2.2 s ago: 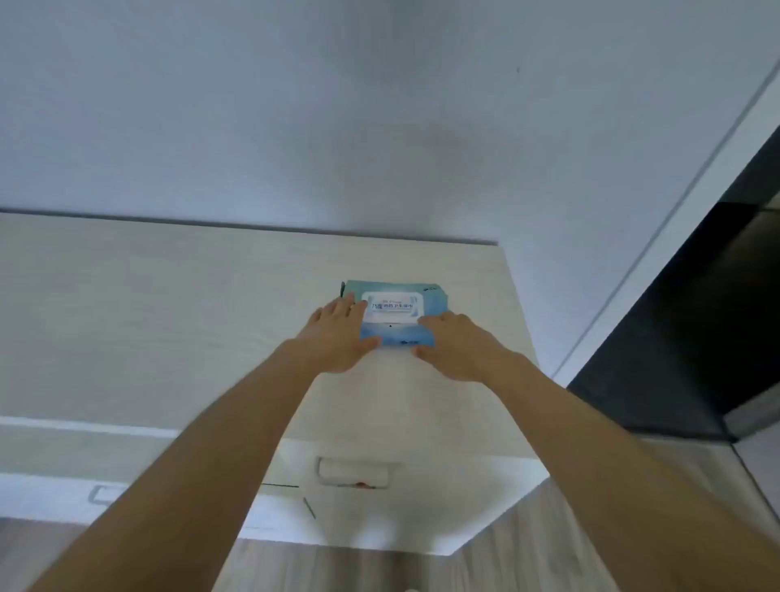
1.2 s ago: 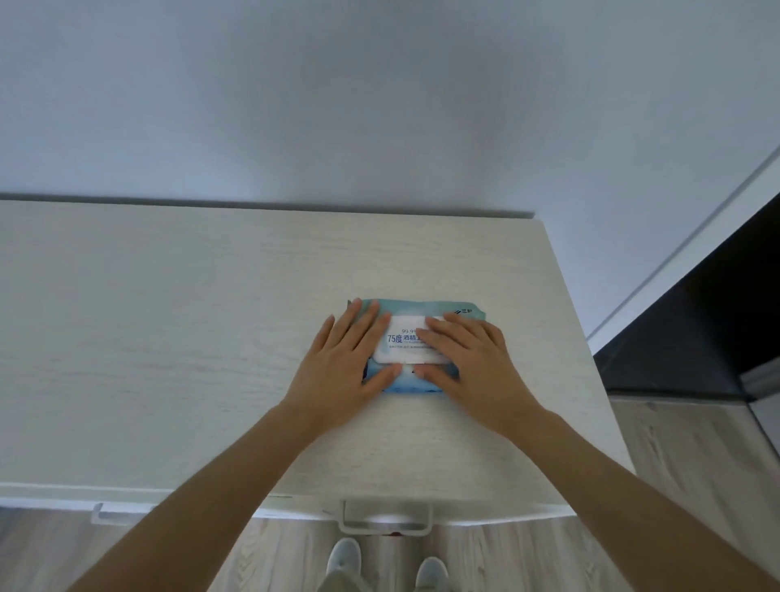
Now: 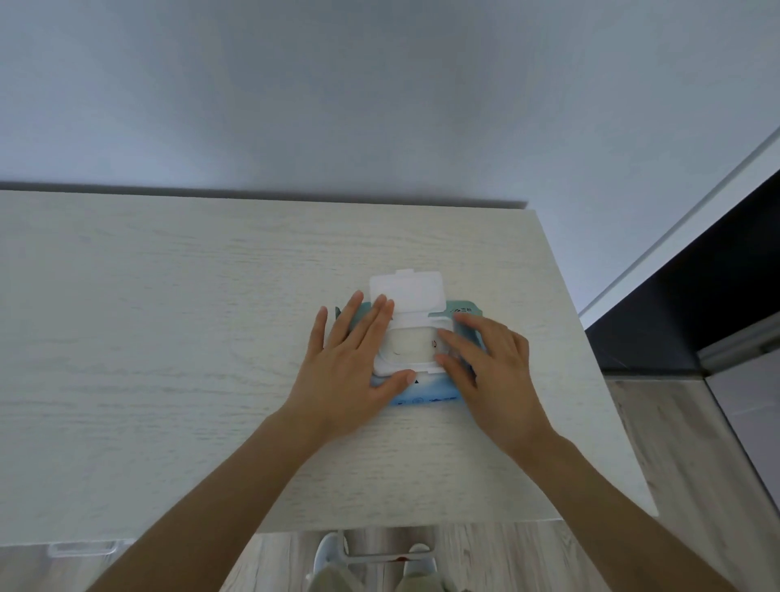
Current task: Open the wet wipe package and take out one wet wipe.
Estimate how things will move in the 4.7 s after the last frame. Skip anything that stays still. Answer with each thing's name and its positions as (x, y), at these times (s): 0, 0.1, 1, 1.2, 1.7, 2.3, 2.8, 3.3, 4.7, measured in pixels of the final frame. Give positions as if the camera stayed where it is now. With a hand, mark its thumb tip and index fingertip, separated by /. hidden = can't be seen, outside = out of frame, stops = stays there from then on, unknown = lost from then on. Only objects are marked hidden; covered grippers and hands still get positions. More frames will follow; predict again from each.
left hand: (415, 366)/(383, 293) (414, 367)/(383, 293) (421, 365)/(397, 295) (419, 349)/(398, 294) (385, 346)/(392, 312) (403, 360)/(391, 310) (405, 360)/(392, 308) (411, 367)/(394, 309) (411, 369)/(393, 311)
right hand: (444, 355)/(445, 334) (443, 358)/(446, 337) (418, 333)/(426, 338) (417, 320)/(421, 322) (414, 350)/(414, 342) (428, 339)/(419, 339) (409, 336)/(412, 341) (400, 343)/(407, 343) (436, 341)/(427, 344)

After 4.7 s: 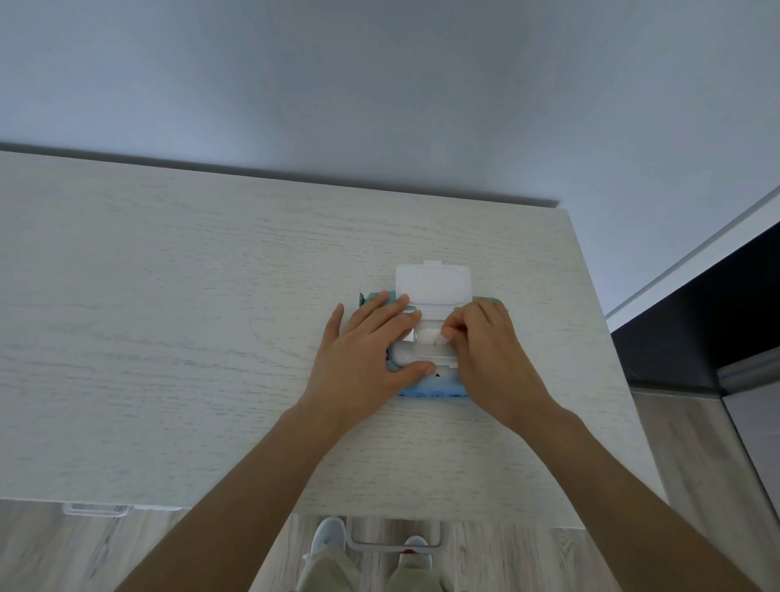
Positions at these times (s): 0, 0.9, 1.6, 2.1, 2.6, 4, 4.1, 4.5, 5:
blue wet wipe package: (431, 345) (432, 346) (433, 347) (432, 346) (436, 349) (445, 348) (446, 348) (449, 348) (456, 349)
white wet wipe: hidden hidden (416, 336) (418, 335) (428, 335) (519, 329) (528, 327) (519, 336) (552, 331)
left hand: (432, 363)/(417, 302) (434, 361)/(417, 301) (436, 361)/(420, 303) (435, 363)/(416, 303) (438, 362)/(419, 303) (466, 380)/(448, 326) (477, 383)/(455, 330) (471, 332)/(457, 291) (457, 330)/(440, 304)
right hand: (459, 337)/(451, 338) (442, 338)/(435, 337) (426, 330)/(422, 323) (427, 324)/(423, 326) (438, 322)/(433, 322) (507, 330)/(511, 306) (518, 323)/(525, 300) (507, 339)/(511, 313) (537, 329)/(540, 305)

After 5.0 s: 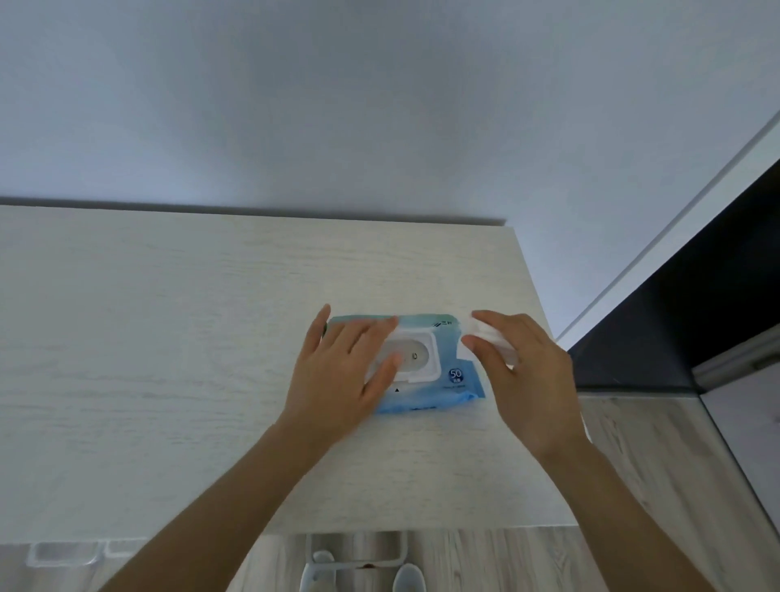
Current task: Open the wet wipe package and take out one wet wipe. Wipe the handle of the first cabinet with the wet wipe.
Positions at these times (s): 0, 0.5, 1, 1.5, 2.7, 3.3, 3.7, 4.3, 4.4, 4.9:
white wet wipe: (485, 339) (441, 350) (431, 347) (436, 422) (411, 586) (414, 573) (410, 588) (396, 573) (412, 583) (395, 567)
left hand: (394, 344)/(386, 322) (391, 393)/(384, 367) (394, 409)/(370, 380) (341, 493)/(331, 443) (351, 534)/(289, 510) (352, 517)/(283, 513) stops
right hand: (472, 339)/(474, 316) (427, 350)/(425, 334) (432, 385)/(431, 363) (428, 420)/(427, 402) (399, 580)/(400, 570) (406, 566)/(407, 565) (404, 575)/(404, 588) (403, 573)/(400, 575) (404, 578)/(403, 574) (390, 565)/(387, 559)

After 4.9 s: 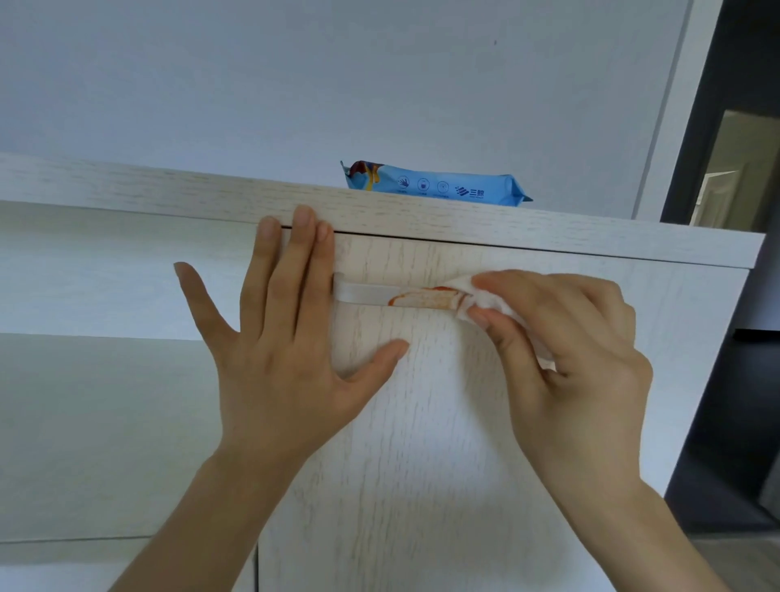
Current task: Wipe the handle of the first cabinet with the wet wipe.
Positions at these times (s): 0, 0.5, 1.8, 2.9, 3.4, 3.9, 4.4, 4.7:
white wet wipe: (485, 303) (482, 298) (440, 295) (420, 296) (409, 299) (421, 296) (379, 292) (425, 298)
left hand: (394, 316)/(306, 220) (395, 318)/(306, 224) (380, 331)/(308, 245) (380, 331)/(312, 245) (378, 333)/(312, 245) (379, 335)/(309, 248) stops
right hand: (476, 301)/(471, 275) (469, 290)/(463, 263) (431, 291)/(421, 268) (419, 296)/(416, 269) (406, 296)/(401, 271) (421, 300)/(413, 276) (378, 286)/(372, 278) (410, 294)/(401, 277)

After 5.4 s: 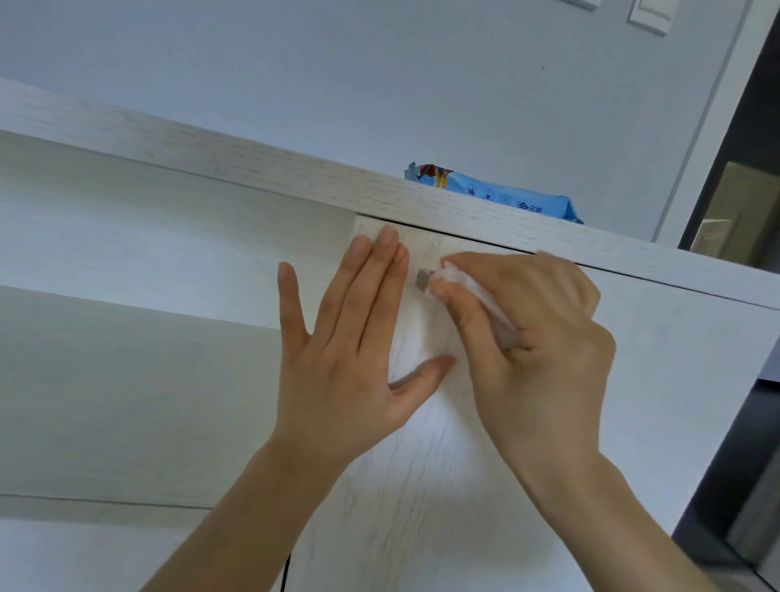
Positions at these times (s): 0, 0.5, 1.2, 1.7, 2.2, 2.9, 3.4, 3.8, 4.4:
white wet wipe: (467, 292) (478, 288) (592, 314) (584, 325) (429, 372) (75, 517) outside outside outside
left hand: (442, 330)/(386, 245) (442, 329)/(386, 243) (442, 333)/(382, 244) (444, 333)/(379, 242) (337, 392)/(317, 308) outside outside outside outside
right hand: (452, 282)/(445, 269) (448, 273)/(451, 257) (577, 301)/(583, 282) (568, 311)/(581, 282) (413, 358)/(425, 330) (37, 521)/(42, 503) outside outside outside

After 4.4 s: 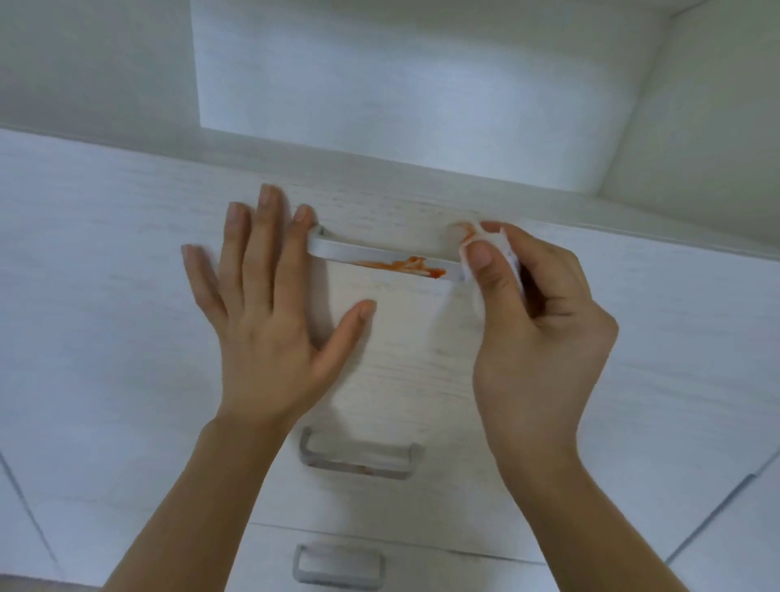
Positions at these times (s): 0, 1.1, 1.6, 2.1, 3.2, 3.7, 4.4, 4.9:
white wet wipe: (491, 256) (477, 273) (451, 271) (474, 284) (440, 268) (425, 269) (417, 268) (396, 267)
left hand: (362, 284)/(286, 199) (356, 289)/(296, 190) (361, 284)/(296, 188) (363, 283)/(297, 190) stops
right hand: (475, 254)/(484, 229) (478, 269)/(483, 244) (458, 253)/(455, 237) (486, 273)/(466, 269) (437, 254)/(438, 236) (424, 256)/(422, 245) (410, 254)/(404, 243) (389, 248)/(382, 235)

